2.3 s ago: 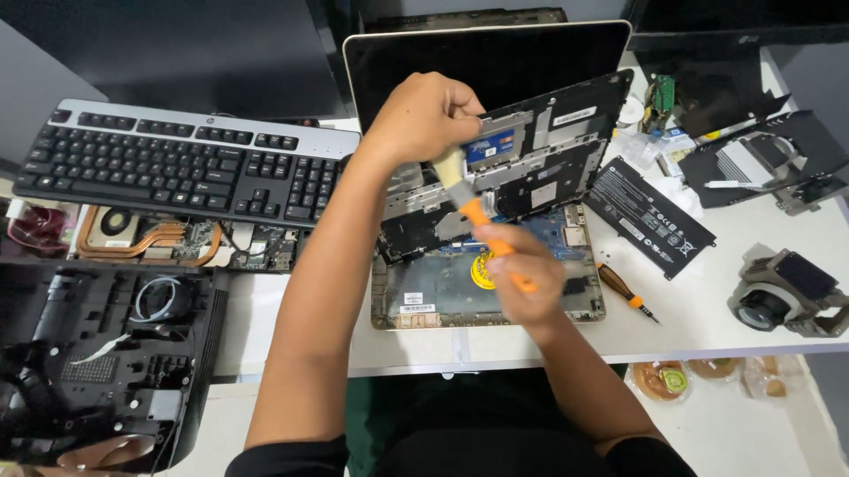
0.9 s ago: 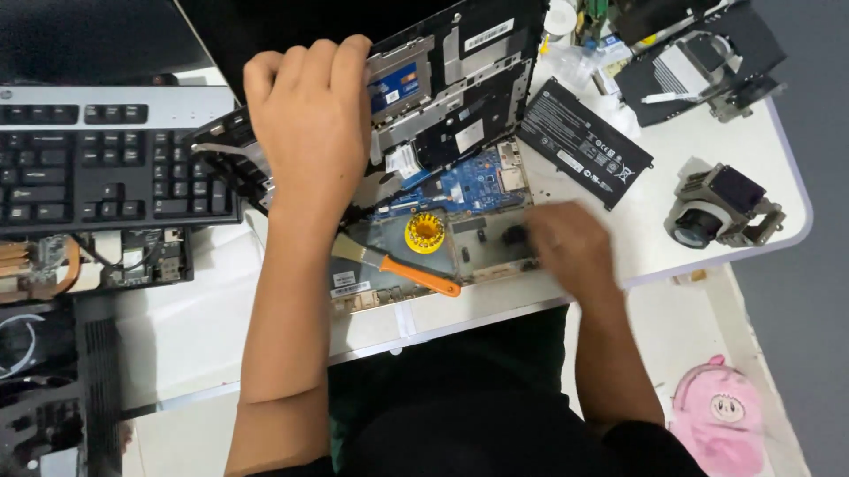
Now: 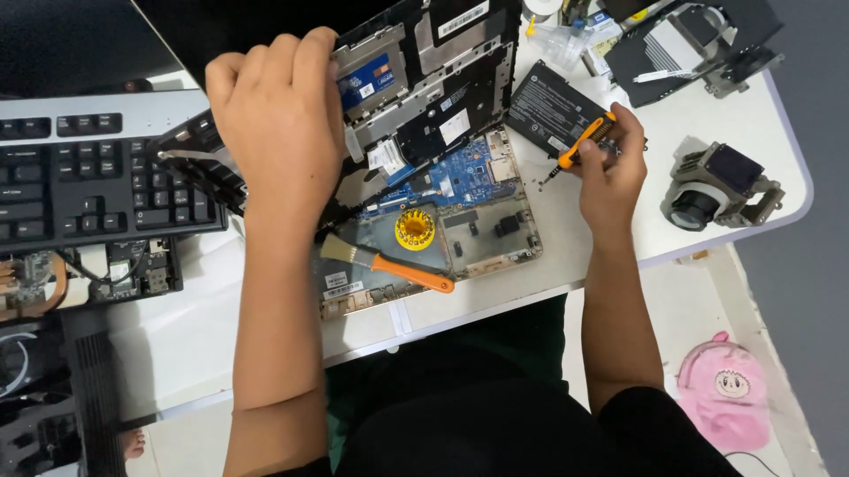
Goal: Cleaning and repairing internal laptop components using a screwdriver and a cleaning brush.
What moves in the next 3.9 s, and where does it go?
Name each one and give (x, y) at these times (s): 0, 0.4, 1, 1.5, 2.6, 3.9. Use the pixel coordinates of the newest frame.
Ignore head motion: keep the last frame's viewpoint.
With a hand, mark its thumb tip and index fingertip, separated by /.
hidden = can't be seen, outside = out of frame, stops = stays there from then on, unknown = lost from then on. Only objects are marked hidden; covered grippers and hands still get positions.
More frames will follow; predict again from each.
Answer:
orange and black screwdriver: (580, 147) (572, 144) (573, 144) (544, 77) (329, 34) (336, 57)
black laptop keyboard top case: (365, 113) (363, 112) (362, 112) (362, 105) (335, 95) (342, 95)
left hand: (317, 52)/(325, 35) (318, 54)/(329, 39) (319, 58)/(330, 41) (322, 55)/(319, 28) (296, 53)/(305, 30) (313, 67)/(315, 44)
right hand: (589, 142)/(613, 108) (578, 142)/(605, 111) (580, 141)/(609, 112) (580, 66)/(623, 44) (426, 87)/(468, 82) (408, 114)/(445, 116)

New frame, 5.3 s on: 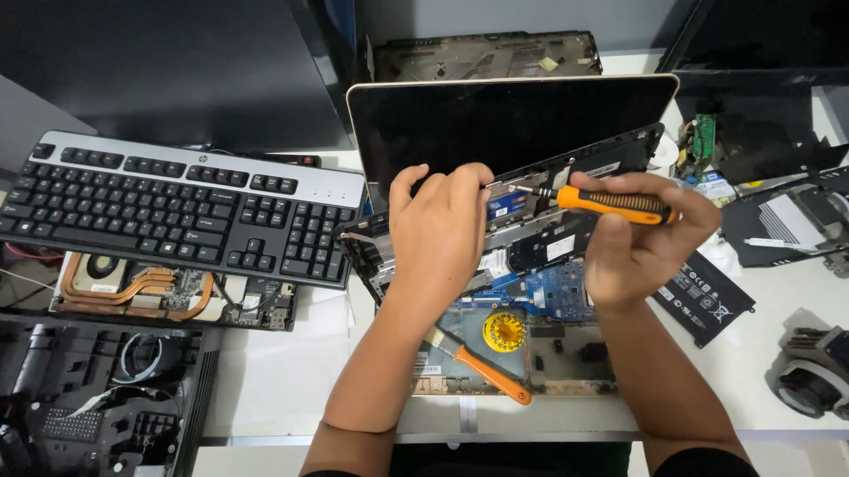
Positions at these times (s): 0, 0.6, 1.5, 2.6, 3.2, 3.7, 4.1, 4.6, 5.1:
orange and black screwdriver: (597, 201) (599, 193) (582, 206) (587, 218) (592, 225) stops
black laptop keyboard top case: (501, 220) (498, 217) (501, 223) (492, 228) (492, 234) (499, 241) stops
left hand: (475, 183)/(485, 182) (476, 184)/(493, 190) (477, 186)/(482, 195) (448, 211)/(485, 202) (464, 210)/(490, 185) (469, 221)/(500, 196) (485, 217)/(504, 198) (488, 213)/(500, 191) (497, 207)/(502, 197)
right hand: (622, 213)/(667, 196) (625, 199)/(653, 187) (582, 209)/(633, 189) (593, 221)/(642, 213) (603, 237)/(648, 223) stops

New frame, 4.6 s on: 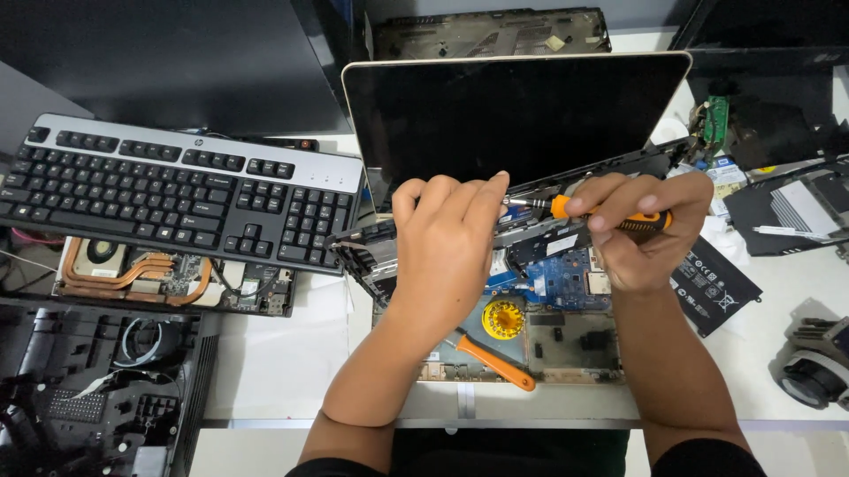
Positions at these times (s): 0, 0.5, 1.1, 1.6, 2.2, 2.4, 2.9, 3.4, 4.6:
orange and black screwdriver: (592, 212) (594, 213) (651, 237) (618, 255) (584, 289) (582, 282) (579, 281) (560, 281) (562, 277)
black laptop keyboard top case: (500, 229) (502, 227) (508, 237) (512, 233) (514, 255) (515, 252) (517, 251) (515, 251) (510, 257)
left hand: (488, 198)/(501, 176) (497, 192)/(503, 182) (502, 205)/(509, 208) (504, 185)/(506, 181) (512, 225)/(519, 212) (511, 225)/(519, 211) (511, 225)/(516, 211) (511, 228)/(516, 211) (507, 230)/(512, 219)
right hand: (604, 228)/(648, 210) (605, 227)/(651, 215) (659, 253)/(738, 252) (638, 277)/(656, 241) (569, 292)/(596, 280) (569, 283)/(586, 273) (565, 278)/(579, 273) (544, 281)/(563, 273) (550, 279)/(581, 253)

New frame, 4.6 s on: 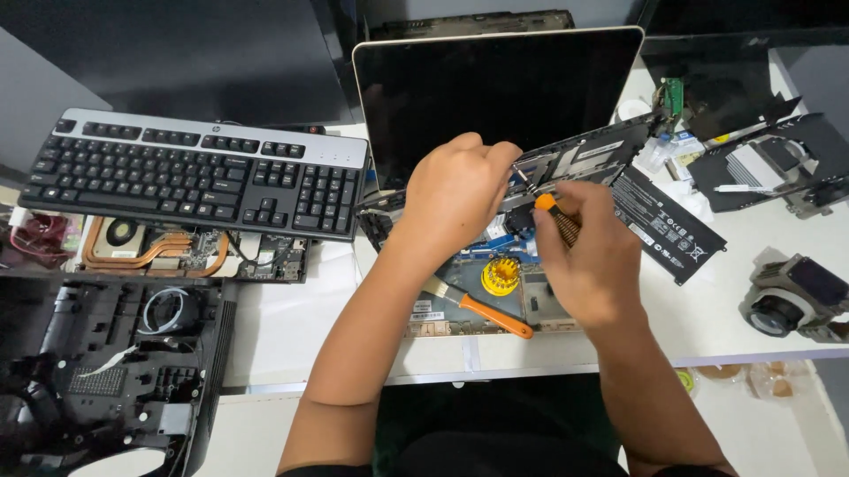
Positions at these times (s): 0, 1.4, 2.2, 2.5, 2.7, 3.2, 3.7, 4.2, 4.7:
right hand: (542, 215)/(566, 189) (532, 206)/(537, 191) (524, 193)/(528, 182) (526, 202)/(529, 184) (531, 194)/(525, 182) (534, 200)/(539, 204) (545, 226)/(550, 172) (529, 210)/(530, 181) (533, 209)/(530, 180)

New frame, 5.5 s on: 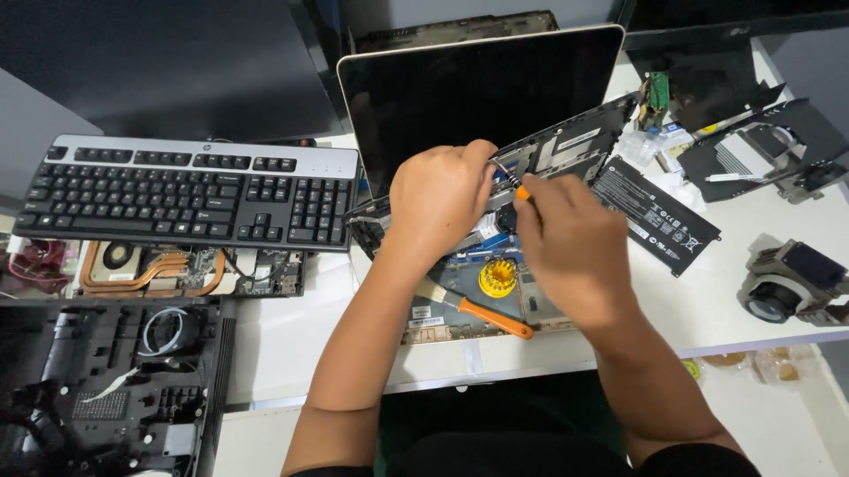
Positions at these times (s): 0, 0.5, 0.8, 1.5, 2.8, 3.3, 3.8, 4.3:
orange and black screwdriver: (527, 197) (527, 196) (526, 196) (672, 187) (646, 227) (644, 228) (647, 226) (658, 223)
black laptop keyboard top case: (494, 189) (493, 188) (494, 189) (506, 185) (520, 179) stops
left hand: (486, 168)/(480, 166) (488, 170)/(479, 165) (486, 170)/(480, 169) (462, 181)/(445, 156) (474, 170)/(449, 166) (476, 168)/(448, 163) (472, 164)/(447, 162) (469, 164)/(446, 161)
right hand: (518, 198)/(525, 188) (512, 193)/(522, 191) (513, 193)/(522, 197) (664, 183)/(689, 163) (649, 197)/(643, 210) (645, 197)/(641, 210) (652, 196)/(645, 208) (689, 193)/(671, 201)

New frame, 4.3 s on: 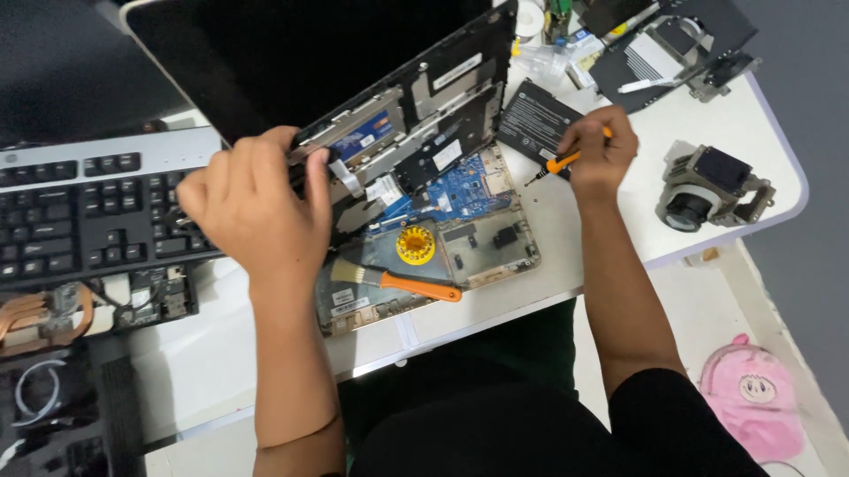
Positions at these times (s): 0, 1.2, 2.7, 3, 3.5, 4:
orange and black screwdriver: (568, 158) (439, 125) stops
black laptop keyboard top case: (385, 146) (359, 171) (362, 166) stops
left hand: (316, 144)/(291, 141) (316, 144)/(290, 116) (342, 134)/(323, 128) (342, 133)/(324, 129) (339, 131)/(324, 129) (349, 139)/(325, 129)
right hand: (594, 121)/(579, 129) (470, 102)/(486, 85) (464, 90)/(478, 80) (463, 97)/(477, 84) stops

